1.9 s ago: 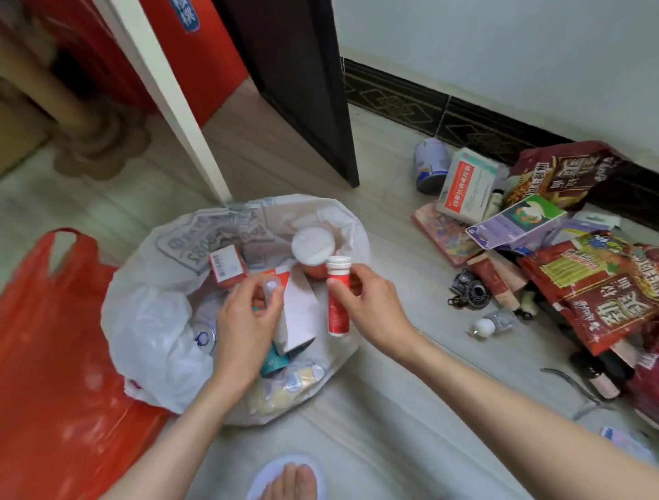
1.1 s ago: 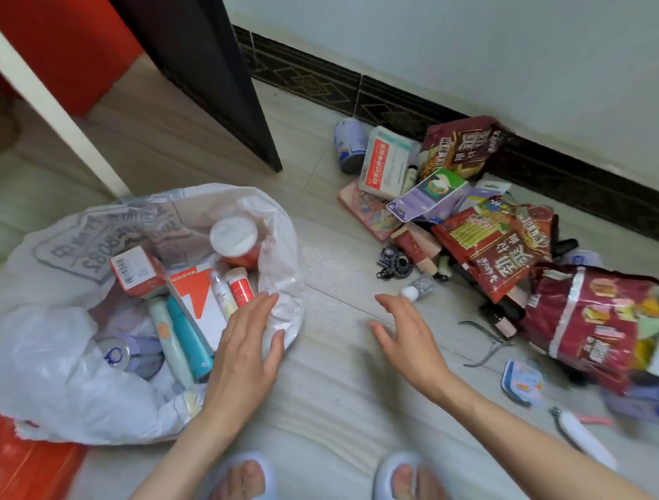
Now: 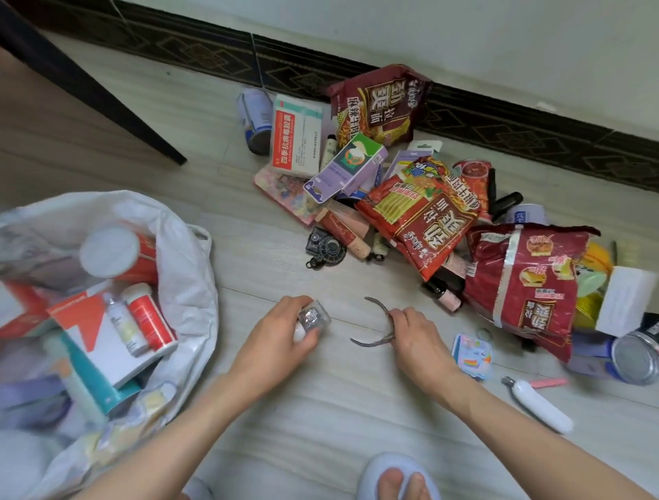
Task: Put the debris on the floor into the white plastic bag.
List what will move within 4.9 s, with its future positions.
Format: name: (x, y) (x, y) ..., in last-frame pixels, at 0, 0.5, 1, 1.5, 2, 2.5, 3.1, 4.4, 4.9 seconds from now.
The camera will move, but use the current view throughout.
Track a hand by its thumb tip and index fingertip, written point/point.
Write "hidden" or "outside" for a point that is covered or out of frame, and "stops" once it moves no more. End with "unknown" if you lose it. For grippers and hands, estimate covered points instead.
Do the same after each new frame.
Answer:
glass bottle with round white cap: (310, 320) (233, 346) (78, 357) (89, 300) (78, 303) stops
metal cuticle nippers: (380, 327) (360, 322) (161, 345) (111, 311) (121, 317) stops
small black toy camera: (325, 247) (325, 247) (325, 247) (325, 247) (325, 247) (325, 247) (305, 295) outside (14, 277)
small blue patterned case: (473, 357) (473, 357) (473, 357) (473, 357) (473, 357) (468, 355) (392, 346) (51, 233) (74, 262)
left hand: (321, 327)/(312, 302) (244, 350)/(234, 323) (90, 356)/(68, 333) (69, 324)/(71, 300) (192, 359)/(195, 312) (319, 304)/(320, 260) (306, 333)/(313, 301) outside (34, 314)/(35, 283)
right hand: (411, 351)/(395, 325) (372, 340)/(375, 341) (185, 353)/(173, 357) (124, 312)/(124, 290) (306, 318)/(308, 289) (447, 369)/(482, 337) (383, 349)/(390, 315) (31, 245)/(39, 215) (72, 281)/(62, 245)

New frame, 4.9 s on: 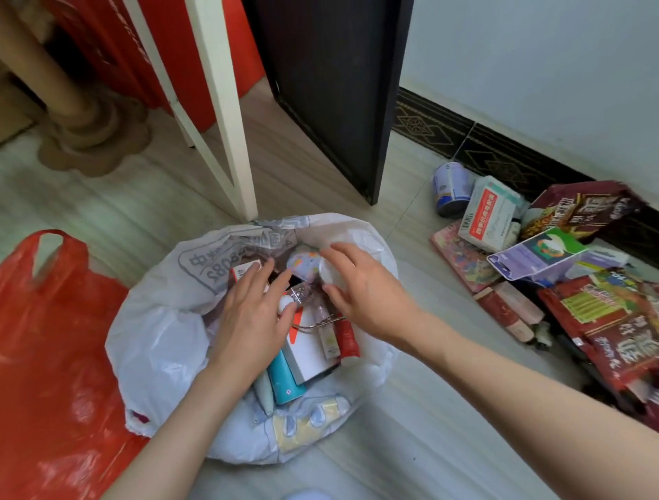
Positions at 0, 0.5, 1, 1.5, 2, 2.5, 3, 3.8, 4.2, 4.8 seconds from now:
small black toy camera: (277, 266) (283, 286) (283, 286) (283, 286) (283, 286) (283, 286) (283, 286) hidden hidden hidden
pink nail polish with black cap: (607, 409) (607, 409) (607, 409) (607, 409) (572, 404) (475, 399) (298, 313) (228, 313) (228, 313) hidden
white nail drill and pink stick: outside outside outside outside outside outside (369, 349) (241, 336) (241, 336) hidden
left hand: (291, 301)/(284, 275) (528, 459)/(530, 402) outside/(610, 478) (591, 439)/(638, 416) (527, 419)/(558, 421) (471, 407)/(482, 401) (292, 326)/(296, 313) (227, 360)/(224, 336) (435, 402)/(437, 353) (655, 446)/outside
right hand: (331, 286)/(327, 255) outside outside outside outside outside/(611, 469) (359, 343)/(362, 344) (265, 342)/(247, 348) (521, 410)/(510, 371) outside

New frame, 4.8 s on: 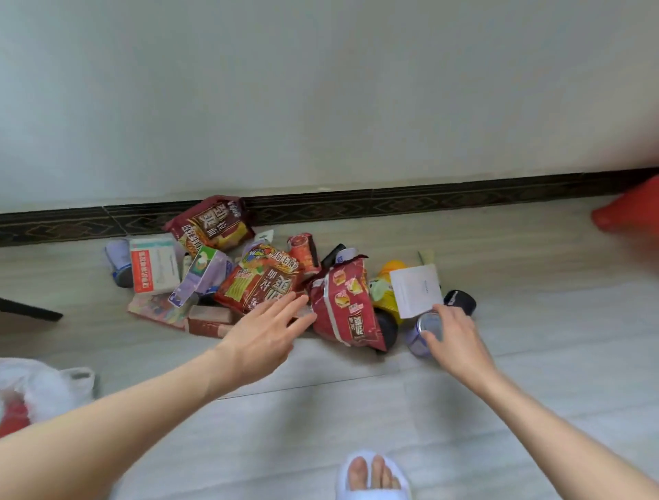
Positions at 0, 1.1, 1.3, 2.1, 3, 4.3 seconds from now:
maroon noodle packet with silver seam: (345, 303) (318, 304) (203, 317) outside outside outside
lavender drink can: (425, 333) (387, 332) (307, 317) outside outside outside
white plastic bag: (41, 390) (41, 390) (41, 390) (41, 390) outside outside
left hand: (277, 358)/(303, 317) (279, 280)/(288, 281) (155, 288)/(151, 292) outside outside outside
right hand: (426, 332)/(436, 306) (376, 333)/(400, 291) (287, 324)/(305, 270) outside outside (55, 447)/(56, 398)

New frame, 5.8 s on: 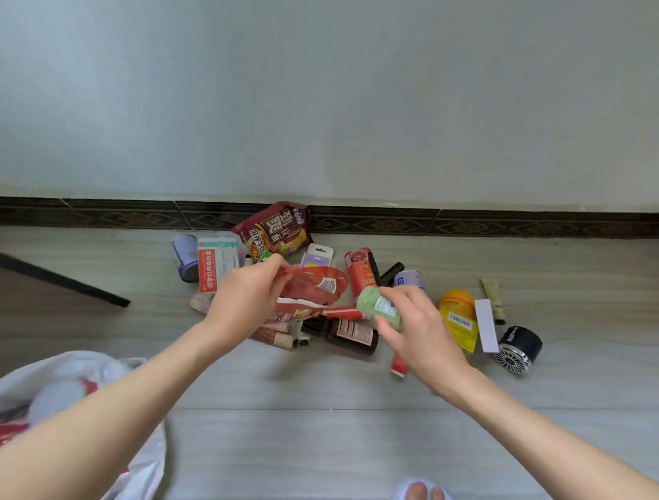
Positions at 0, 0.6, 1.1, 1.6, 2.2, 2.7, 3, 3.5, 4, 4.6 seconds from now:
bright red noodle packet: (304, 293) outside outside outside outside stops
small light green bottle: (378, 306) (29, 456) outside (40, 465) (72, 469) stops
dark brown bottle with pink label: (345, 333) (345, 333) (345, 333) (345, 333) (345, 333) (345, 333) (345, 333) (347, 335) (327, 300) outside
flat white box: (486, 326) (486, 326) (486, 326) (486, 326) (486, 326) (486, 326) (485, 324) (491, 310) (441, 290) (87, 360)
left hand: (289, 276)/(282, 273) outside outside outside outside/(41, 478) (307, 308)/(323, 261) (350, 367)/(371, 317) (315, 366)/(333, 331) (316, 318)/(317, 278) outside
right hand: (379, 318)/(380, 289) (72, 441)/(76, 391) outside/(16, 460) (40, 480)/(61, 437) (135, 475)/(148, 421) (420, 330)/(423, 290) (473, 345)/(497, 328) (496, 328)/(505, 324) (457, 307)/(455, 297) (72, 346)/(95, 310)

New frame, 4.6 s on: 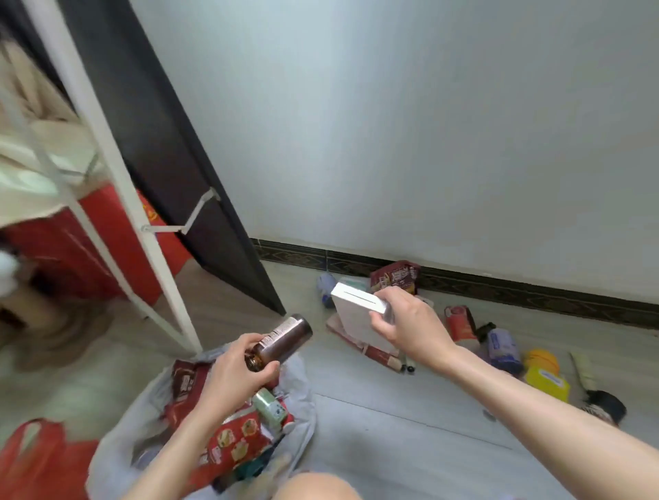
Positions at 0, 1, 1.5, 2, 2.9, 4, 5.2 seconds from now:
dark brown bottle with pink label: (280, 342) (162, 427) (163, 434) (163, 440) stops
flat white box: (362, 318) (203, 409) (182, 404) (155, 418) stops
pink box and pink cream tube: (381, 357) (381, 357) (381, 357) (381, 357) (381, 357) (374, 384) (240, 355)
red tablet tube with white cap: hidden hidden hidden hidden (496, 388) (446, 383) (289, 392)
white plastic bag: (201, 428) (201, 428) (246, 458) (236, 454) (202, 462) stops
left hand: (277, 364)/(268, 338) (164, 462)/(159, 439) (127, 421)/(124, 419) (125, 421)/(124, 411) (360, 393)/(374, 361) (374, 394)/(364, 382) (234, 364)/(234, 342)
right hand: (370, 306)/(373, 294) (226, 399)/(230, 400) (209, 397)/(212, 400) (208, 398)/(213, 382) (482, 399)/(494, 398) (437, 394)/(446, 387) (292, 393)/(295, 387)

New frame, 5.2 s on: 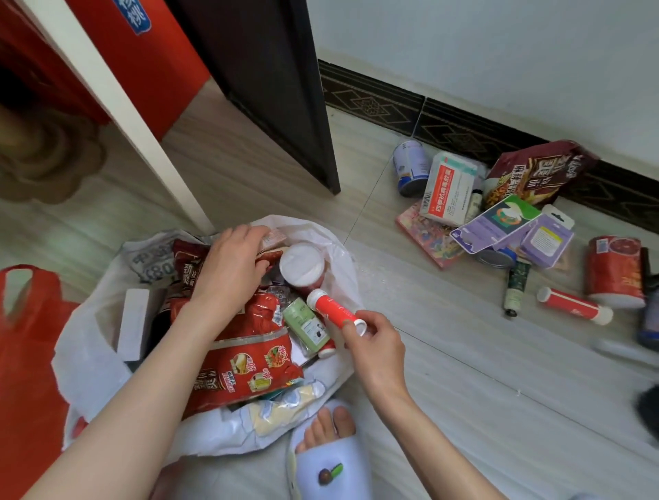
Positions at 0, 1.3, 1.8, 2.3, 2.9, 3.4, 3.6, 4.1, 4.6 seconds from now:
pink box and pink cream tube: (271, 244) (267, 259) stops
red tablet tube with white cap: (336, 311) (317, 298) stops
dark green cream tube: (516, 287) (516, 287) (518, 279) (455, 304) (243, 244) (237, 264) (237, 262) (241, 258) (243, 253)
red tablet tube with white cap: (574, 305) (574, 305) (551, 308) (500, 326) (337, 277) (292, 292) (282, 291) (279, 298) (285, 302)
left hand: (261, 257)/(263, 225) (451, 340)/(461, 318) (509, 315)/(511, 283) (434, 301)/(435, 292) (224, 241)/(221, 236) (235, 285)/(228, 279) (245, 292)/(239, 277) (245, 287)/(238, 256) (261, 303)/(239, 255)
right hand: (343, 320)/(348, 311) (570, 344)/(577, 322) (569, 338)/(572, 324) (502, 328)/(504, 322) (339, 280)/(345, 271) (286, 296)/(296, 281) (276, 299)/(283, 283) (282, 320)/(279, 295) (299, 319)/(294, 300)

